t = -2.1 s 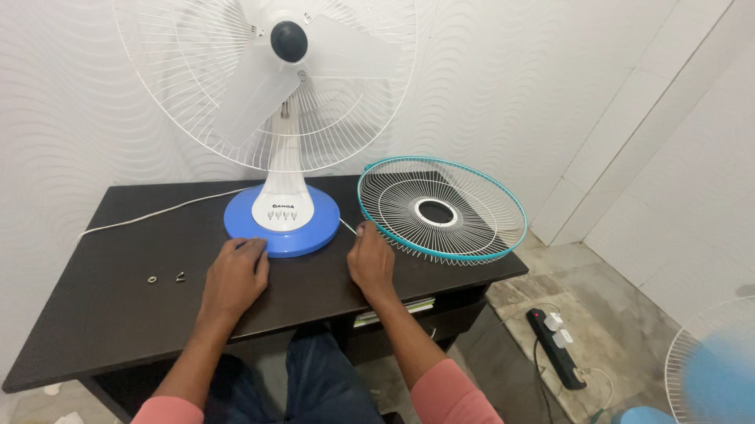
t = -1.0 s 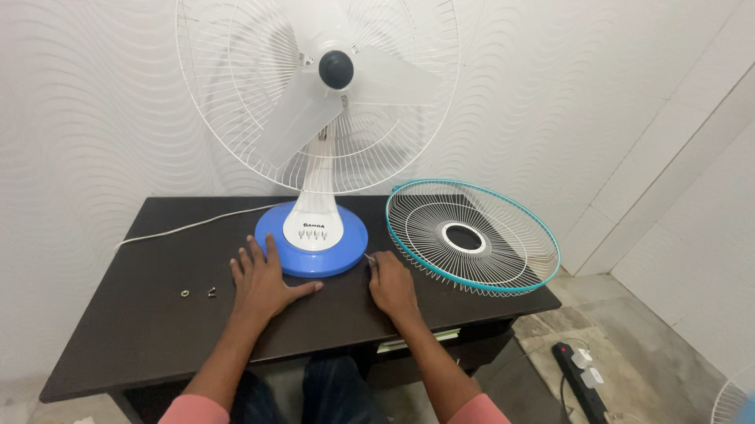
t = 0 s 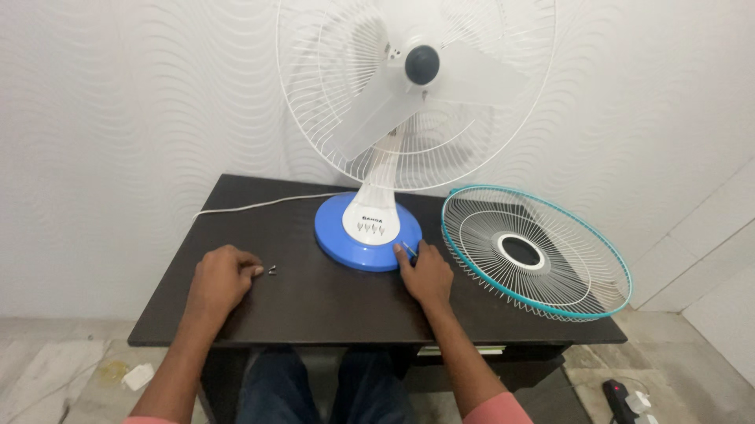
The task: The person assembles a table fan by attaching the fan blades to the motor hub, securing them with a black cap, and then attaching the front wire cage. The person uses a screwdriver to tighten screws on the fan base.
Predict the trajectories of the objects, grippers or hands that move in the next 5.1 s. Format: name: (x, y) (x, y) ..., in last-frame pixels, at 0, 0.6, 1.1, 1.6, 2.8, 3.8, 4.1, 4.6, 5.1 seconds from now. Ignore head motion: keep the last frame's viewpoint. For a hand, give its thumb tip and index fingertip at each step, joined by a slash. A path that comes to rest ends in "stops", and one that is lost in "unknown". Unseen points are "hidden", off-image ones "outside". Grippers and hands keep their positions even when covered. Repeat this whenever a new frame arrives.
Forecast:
small green-handled screwdriver: (412, 256) (420, 234) (421, 194) hidden hidden hidden hidden hidden hidden
small metal nut: (250, 269) (307, 195) hidden hidden hidden hidden hidden hidden hidden
left hand: (258, 267)/(257, 260) (305, 195)/(312, 195) (369, 150)/(375, 147) (373, 154)/(378, 151) (387, 168)/(390, 166) (371, 162)/(375, 160) (374, 138)/(379, 135) (359, 172)/(363, 170) (358, 171)/(362, 170)
right hand: (396, 247)/(416, 256) (402, 230)/(414, 223) (410, 185)/(418, 178) (415, 162)/(417, 159) (417, 161)/(411, 160) (422, 161)/(413, 161) stops

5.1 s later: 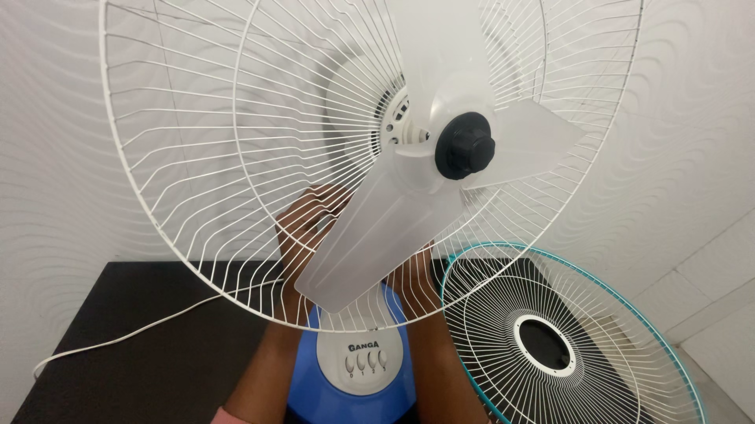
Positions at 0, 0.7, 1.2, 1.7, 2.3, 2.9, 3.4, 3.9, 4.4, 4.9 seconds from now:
small green-handled screwdriver: hidden hidden hidden hidden (419, 340) (321, 422) outside outside outside outside
left hand: (321, 243)/(328, 238) (321, 241)/(327, 236) (317, 243)/(324, 236) (291, 194)/(298, 188) (141, 342)/(157, 319) outside outside outside outside outside
right hand: (415, 218)/(398, 218) (417, 217)/(397, 219) (421, 216)/(399, 219) (424, 217)/(401, 222) (461, 312)/(427, 289) outside/(289, 422) outside outside outside outside

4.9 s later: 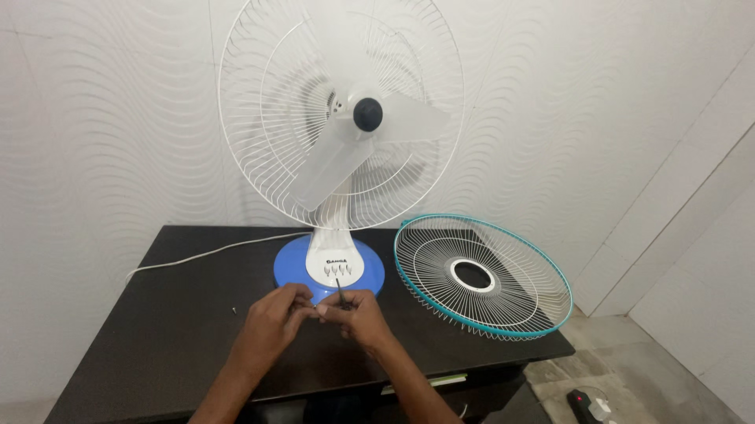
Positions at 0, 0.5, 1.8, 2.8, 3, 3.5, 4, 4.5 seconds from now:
small green-handled screwdriver: (342, 297) (340, 293) (392, 309) (489, 285) (529, 265) (506, 265) (501, 271) (508, 260)
left hand: (310, 308)/(306, 294) (314, 311)/(311, 292) (357, 314)/(356, 303) (439, 289)/(439, 285) (462, 283)/(461, 285) (460, 275)/(457, 274) (481, 277)/(480, 272) (478, 278)/(476, 274)
right hand: (322, 310)/(321, 312) (319, 305)/(322, 311) (377, 314)/(381, 314) (468, 283)/(469, 282) (511, 269)/(515, 272) (501, 280)/(503, 279) (496, 286)/(503, 284) (495, 270)/(507, 275)

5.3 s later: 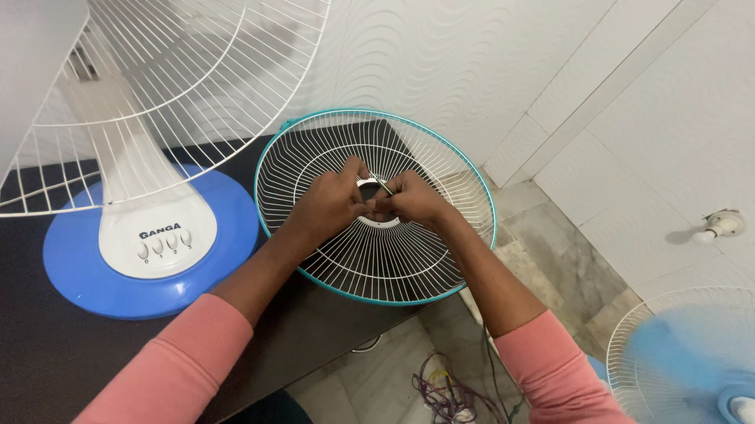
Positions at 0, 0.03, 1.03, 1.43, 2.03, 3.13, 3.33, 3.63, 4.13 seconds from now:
small green-handled screwdriver: (387, 188) (386, 188) (382, 204) (383, 202) (378, 203) (378, 210) (376, 212) (376, 208) (354, 198)
left hand: (369, 206)/(363, 182) (367, 206)/(361, 185) (352, 235)/(353, 211) (364, 239)/(362, 217) (362, 238)/(367, 213) (350, 240)/(343, 187) (342, 240)/(336, 195) (340, 240)/(331, 203) (339, 241)/(326, 208)
right hand: (374, 207)/(375, 211) (374, 208)/(374, 211) (376, 223)/(386, 214) (381, 223)/(387, 217) (379, 222)/(383, 218) (373, 226)/(383, 220) (375, 227)/(380, 222) (379, 218)/(371, 209) (349, 208)/(346, 202)

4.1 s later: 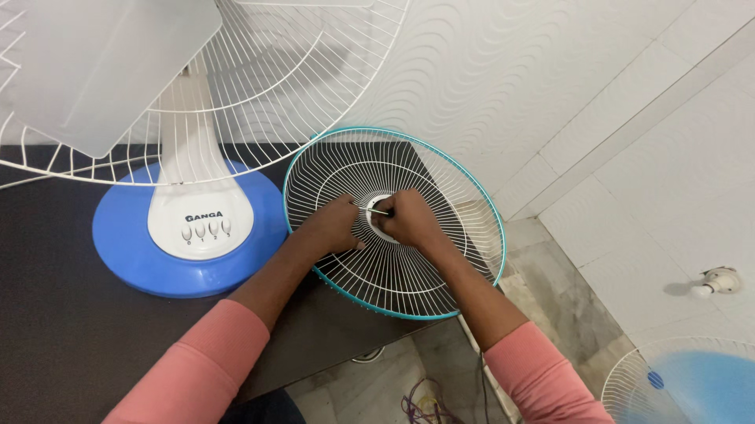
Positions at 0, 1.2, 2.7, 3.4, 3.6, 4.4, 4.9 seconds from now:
small green-handled screwdriver: (381, 212) (415, 196) (425, 200) (427, 201) (439, 196) stops
right hand: (375, 221)/(373, 215) (405, 205)/(410, 205) (420, 210)/(420, 205) (417, 215)/(424, 208) (432, 203)/(433, 202) stops

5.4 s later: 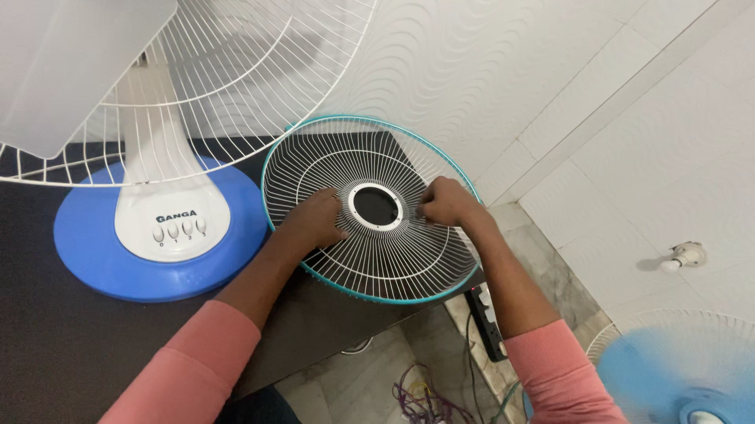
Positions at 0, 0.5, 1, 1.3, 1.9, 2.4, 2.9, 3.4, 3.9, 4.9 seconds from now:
white table fan with blue base: (147, 98) (147, 98) (147, 98) (147, 98) (147, 98) (121, 42) (130, 49) (92, 27) outside outside
small green-handled screwdriver: (426, 199) (453, 194) (501, 252) (470, 246) (256, 250) (212, 191) (268, 207) (299, 229) (306, 213) hidden
left hand: (348, 239)/(341, 206) (358, 210)/(349, 178) (347, 308)/(353, 280) (260, 241)/(246, 207) outside (141, 78)/(149, 56) (158, 79)/(161, 62) (152, 82)/(149, 67) (46, 65)/(35, 47) (58, 150)/(68, 154)
right hand: (421, 209)/(424, 213) (441, 193)/(442, 198) (512, 229)/(498, 246) (493, 225)/(464, 244) (235, 235)/(222, 230) (165, 186)/(188, 163) (234, 199)/(252, 187) (286, 241)/(299, 234) (289, 224)/(311, 222) (318, 210)/(322, 198)

